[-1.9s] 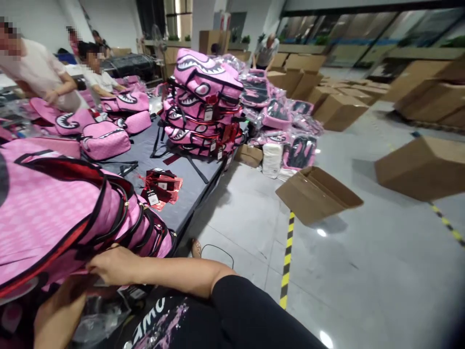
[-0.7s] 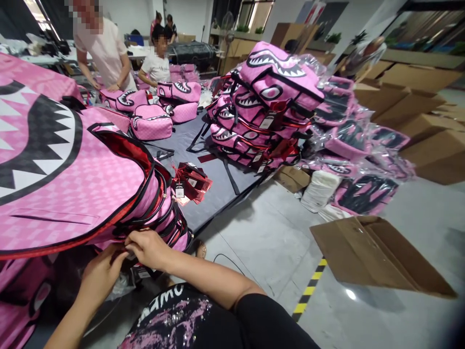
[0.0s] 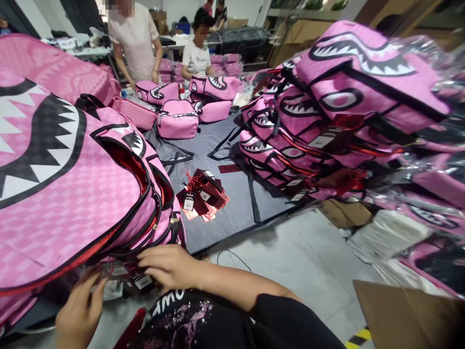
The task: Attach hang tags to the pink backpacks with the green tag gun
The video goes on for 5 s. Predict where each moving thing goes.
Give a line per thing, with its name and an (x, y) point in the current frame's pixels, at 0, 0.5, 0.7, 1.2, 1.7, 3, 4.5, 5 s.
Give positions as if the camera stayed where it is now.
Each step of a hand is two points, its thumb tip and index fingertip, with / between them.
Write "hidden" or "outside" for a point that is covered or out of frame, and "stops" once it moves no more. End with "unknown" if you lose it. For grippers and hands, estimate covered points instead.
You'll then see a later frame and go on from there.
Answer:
black and red hang tag set with string: hidden hidden hidden (215, 184) (226, 213) (101, 276) hidden hidden
left hand: (99, 287)/(98, 275) (203, 227)/(206, 226) (201, 200)/(201, 199) (194, 177)/(186, 177) (221, 203)/(225, 208) (81, 280)/(96, 268) (81, 285)/(98, 271) (99, 271)/(109, 261)
right hand: (146, 270)/(139, 267) (197, 181)/(198, 180) (204, 177)/(203, 181) (227, 181)/(225, 185) (224, 208)/(222, 211) (98, 272)/(110, 257) unknown

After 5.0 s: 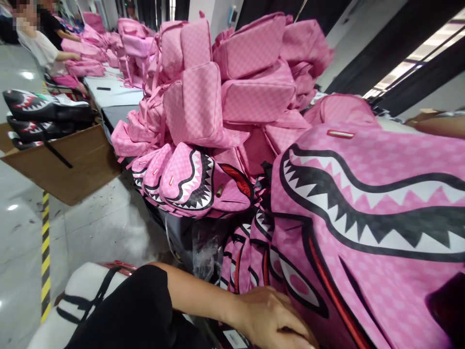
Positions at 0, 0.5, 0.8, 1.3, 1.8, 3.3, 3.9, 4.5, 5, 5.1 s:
left hand: outside (291, 344)/outside (285, 334)/outside (294, 337)/(296, 346) (275, 322)/(277, 326) outside outside outside outside outside

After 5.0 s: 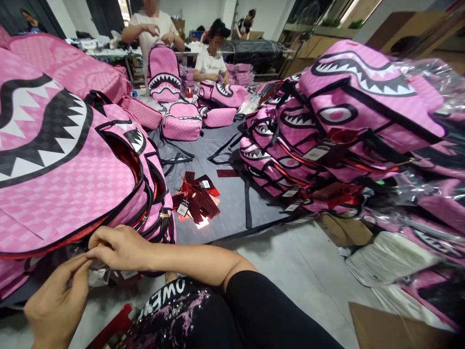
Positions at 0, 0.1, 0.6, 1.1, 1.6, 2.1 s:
bunch of red and black hang tags: (196, 199) (196, 199) (196, 199) (203, 197) (203, 192) (201, 186)
black and red hang tag set with string: (99, 274) (101, 274) (125, 248) hidden hidden hidden
dark red rectangular tag: (227, 173) (227, 173) (227, 173) (227, 175) (230, 183) (227, 191)
left hand: (89, 262)/(87, 253) (89, 261)/(85, 253) (185, 233)/(179, 226) (193, 186)/(177, 184) (190, 178)/(192, 183) (194, 174)/(192, 183)
right hand: (85, 256)/(93, 251) (83, 256)/(92, 250) (200, 196)/(195, 194) (231, 180)/(233, 172) (231, 181)/(232, 180) (232, 189)/(232, 190)

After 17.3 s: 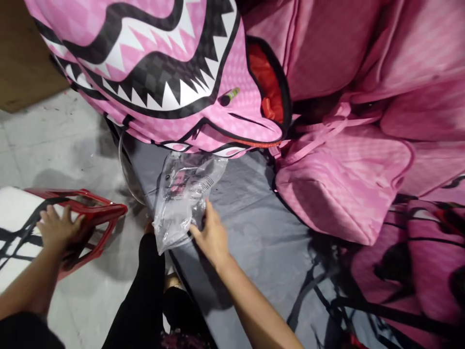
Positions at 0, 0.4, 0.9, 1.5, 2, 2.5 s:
clear plastic bag of fasteners: (185, 197) (270, 265) (346, 324) outside outside outside
red plastic stool with white cushion: (47, 236) (59, 272) hidden hidden hidden hidden
small green tag tool: (230, 96) (230, 96) (230, 96) (230, 96) (230, 96) (243, 107)
left hand: (81, 210)/(67, 206) (113, 282)/(108, 263) unknown
right hand: (196, 221)/(206, 201) (274, 271)/(271, 258) (310, 348)/(318, 339) unknown

